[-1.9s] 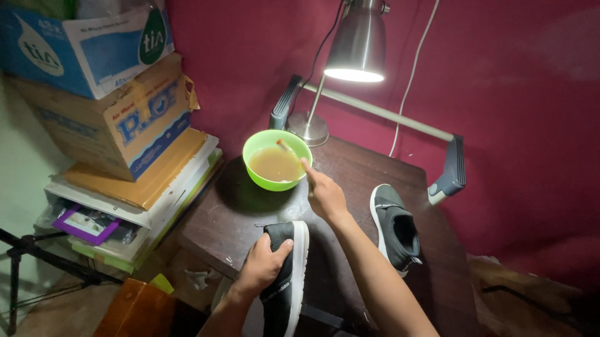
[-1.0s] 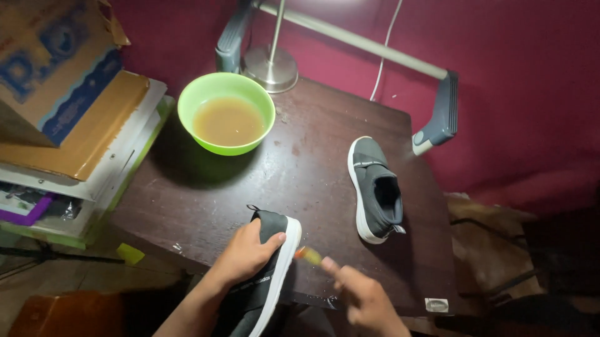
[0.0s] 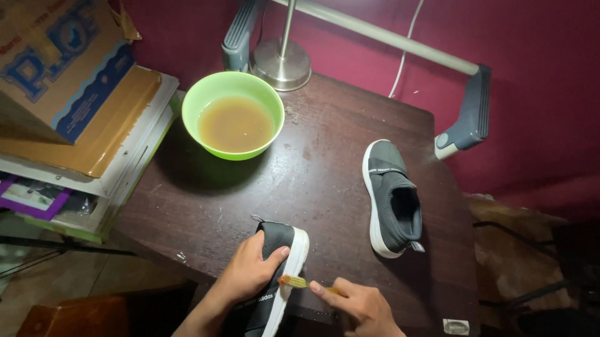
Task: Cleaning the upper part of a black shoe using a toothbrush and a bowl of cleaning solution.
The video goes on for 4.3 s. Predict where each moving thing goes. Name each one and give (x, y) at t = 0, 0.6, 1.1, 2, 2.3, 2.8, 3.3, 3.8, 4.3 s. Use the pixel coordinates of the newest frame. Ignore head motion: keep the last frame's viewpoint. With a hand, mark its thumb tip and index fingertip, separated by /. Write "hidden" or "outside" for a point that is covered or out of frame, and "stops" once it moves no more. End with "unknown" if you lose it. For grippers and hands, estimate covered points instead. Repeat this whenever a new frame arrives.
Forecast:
black slip-on shoe with white sole: (271, 286) (266, 291) (276, 295) (283, 300) (283, 299) (285, 296) (286, 298) stops
yellow toothbrush: (314, 286) (325, 248) (325, 233) (312, 282) (308, 250) (316, 265) (318, 283) (333, 236) (328, 256)
left hand: (284, 250)/(275, 253) (282, 249)/(278, 245) (282, 251)/(279, 246) (283, 252)/(277, 266) (283, 252)/(276, 266) (285, 253)/(276, 265) (287, 254)/(279, 267) stops
right hand: (349, 306)/(318, 275) (343, 280)/(323, 251) (345, 286)/(327, 235) outside/(314, 280) (326, 296)/(310, 243) (329, 317)/(314, 260) (334, 332)/(319, 281) (339, 289)/(314, 240) (331, 299)/(313, 260)

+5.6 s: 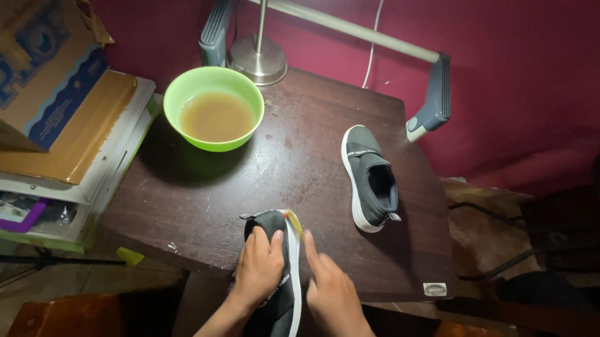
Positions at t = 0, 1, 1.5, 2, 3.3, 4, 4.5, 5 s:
black slip-on shoe with white sole: (279, 279) (267, 280) (262, 267) (261, 265) (223, 292) (219, 291) (211, 280) (208, 288)
yellow toothbrush: (305, 236) (310, 248) (299, 304) (301, 307) outside (260, 322) outside (295, 231)
left hand: (278, 233)/(270, 244) (267, 229)/(262, 239) (275, 213)/(277, 216) (277, 212)/(279, 213) outside/(177, 332) outside/(182, 328) outside outside/(173, 315)
right hand: (315, 282)/(306, 234) (334, 286)/(307, 243) (335, 334)/(297, 296) (328, 327)/(298, 290) outside/(246, 330) (275, 326)/(289, 295) outside/(262, 336) (311, 275)/(292, 231)

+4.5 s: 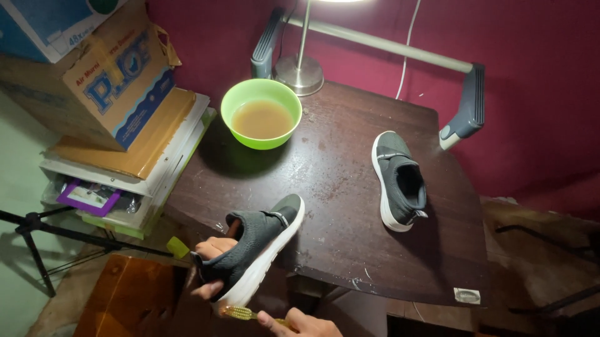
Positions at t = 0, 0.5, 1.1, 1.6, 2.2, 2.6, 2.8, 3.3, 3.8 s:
black slip-on shoe with white sole: (251, 250) (250, 252) (241, 243) (246, 240) (253, 235) (251, 234) stops
yellow toothbrush: (262, 318) (325, 221) (299, 252) (309, 245) (336, 209) (330, 209) (339, 205) (334, 208) (341, 194)
left hand: outside (214, 285)/(221, 270) (218, 264)/(194, 265) (224, 260)/(203, 245) (229, 252)/(224, 240) (227, 251)/(218, 230) (225, 250)/(222, 226) (222, 250)/(223, 222) (222, 249)/(222, 219)
right hand: (276, 319)/(290, 315) (338, 264)/(323, 221) (320, 273)/(305, 245) (334, 257)/(320, 232) (350, 246)/(333, 210) (353, 239)/(336, 201) (355, 236)/(338, 200) (355, 233)/(335, 200) (355, 232)/(338, 195)

